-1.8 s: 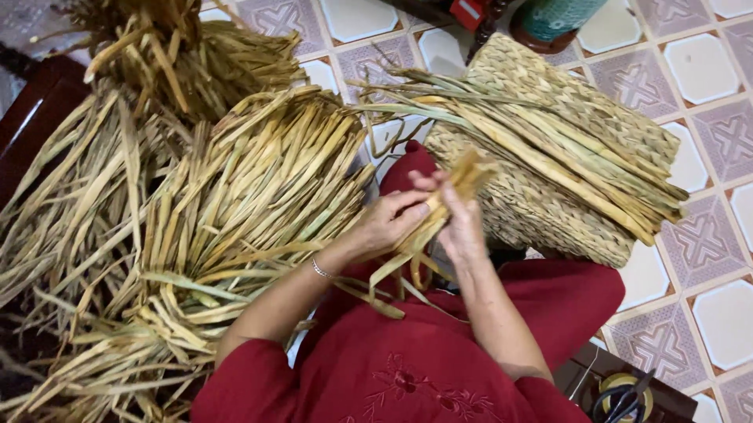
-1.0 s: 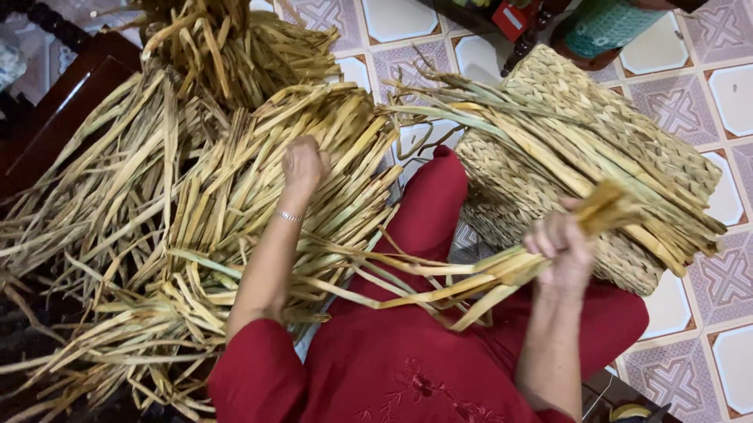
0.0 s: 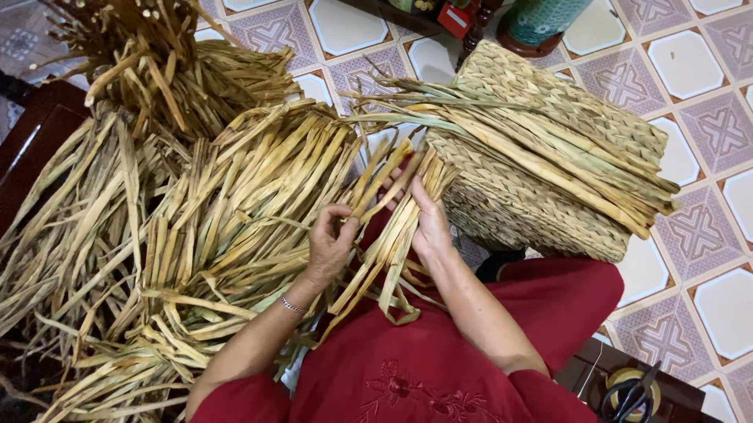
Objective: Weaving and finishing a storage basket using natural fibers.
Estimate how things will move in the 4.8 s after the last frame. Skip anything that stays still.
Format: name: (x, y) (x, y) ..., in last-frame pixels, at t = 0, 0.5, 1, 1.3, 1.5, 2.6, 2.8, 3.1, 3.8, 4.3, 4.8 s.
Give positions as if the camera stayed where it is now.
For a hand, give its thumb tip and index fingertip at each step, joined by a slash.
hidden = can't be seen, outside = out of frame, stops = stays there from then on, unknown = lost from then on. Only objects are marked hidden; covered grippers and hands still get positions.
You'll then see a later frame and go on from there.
bundle of dried water hyacinth stalks: (402, 226) (400, 233) (407, 240) (412, 240) (410, 238) (437, 243) (512, 272) (520, 274) (458, 227) (529, 254) (510, 269)
left hand: (354, 220)/(349, 213) (376, 217)/(373, 212) (390, 236)/(390, 233) (379, 233)/(380, 228) (367, 211)/(365, 214) (337, 157)/(341, 152) (299, 187)/(296, 185) (303, 181)/(300, 176) (402, 240)/(404, 229) (345, 200)/(343, 194) (337, 183)/(322, 178)
right hand: (416, 178)/(403, 168) (404, 195)/(405, 180) (425, 187)/(408, 179) (432, 188)/(420, 177) (421, 193)/(414, 194) (470, 191)/(465, 190) (626, 221)/(614, 230) (616, 217)/(597, 209) (502, 172)/(489, 158) (596, 208)/(589, 203) (543, 221)/(545, 213)

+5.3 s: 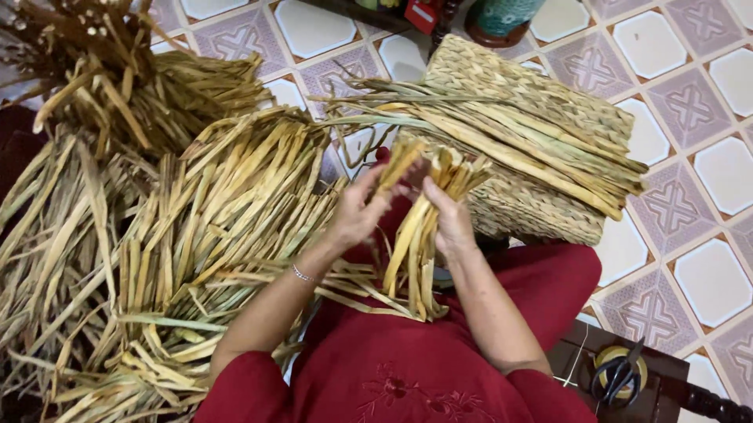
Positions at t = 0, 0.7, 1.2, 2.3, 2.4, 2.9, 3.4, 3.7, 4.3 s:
bundle of dried water hyacinth stalks: (420, 229) (520, 262) (507, 262) (416, 219) (413, 218) (429, 239) (551, 284) (574, 293) (506, 255)
left hand: (386, 195)/(393, 171) (304, 184)/(292, 178) (306, 185)/(281, 173) (404, 172)/(414, 161) (417, 177)/(420, 163) (426, 208)/(433, 185) (283, 174)/(267, 167) (269, 172)/(266, 169) (291, 166)/(291, 163)
right hand: (425, 180)/(420, 158) (641, 207)/(624, 182) (566, 216)/(560, 201) (429, 182)/(429, 155) (423, 184)/(424, 151) (439, 189)/(438, 166) (707, 213)/(690, 215) (727, 239)/(718, 255) (523, 188)/(513, 178)

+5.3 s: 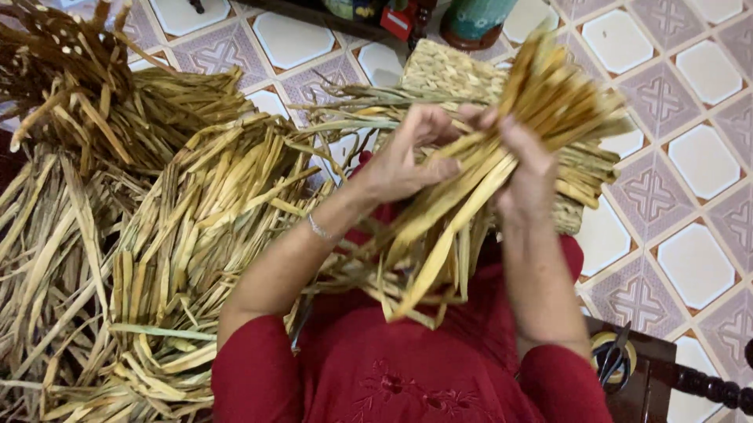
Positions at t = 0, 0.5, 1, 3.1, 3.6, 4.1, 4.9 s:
bundle of dried water hyacinth stalks: (465, 188) (562, 89) (541, 37) (605, 289) (464, 169) (467, 161) (492, 139)
left hand: (459, 173)/(456, 121) (573, 122)/(580, 51) (441, 103)/(451, 67) (295, 183)/(282, 178) (433, 113)/(441, 76) (449, 82)/(467, 46) (448, 237)/(451, 186)

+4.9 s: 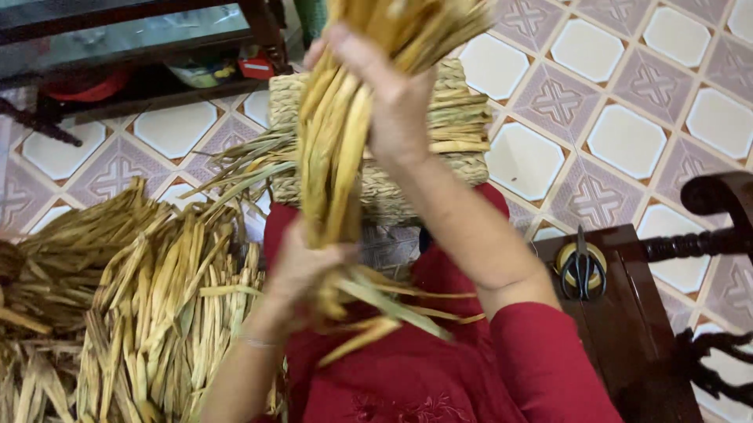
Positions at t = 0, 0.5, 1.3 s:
bundle of dried water hyacinth stalks: (333, 153) (391, 57) (378, 138)
left hand: (356, 253)/(346, 200) (304, 52)/(333, 27) (367, 158)/(369, 122)
right hand: (331, 40)/(322, 31) (561, 42)/(540, 17) (540, 144)/(537, 142)

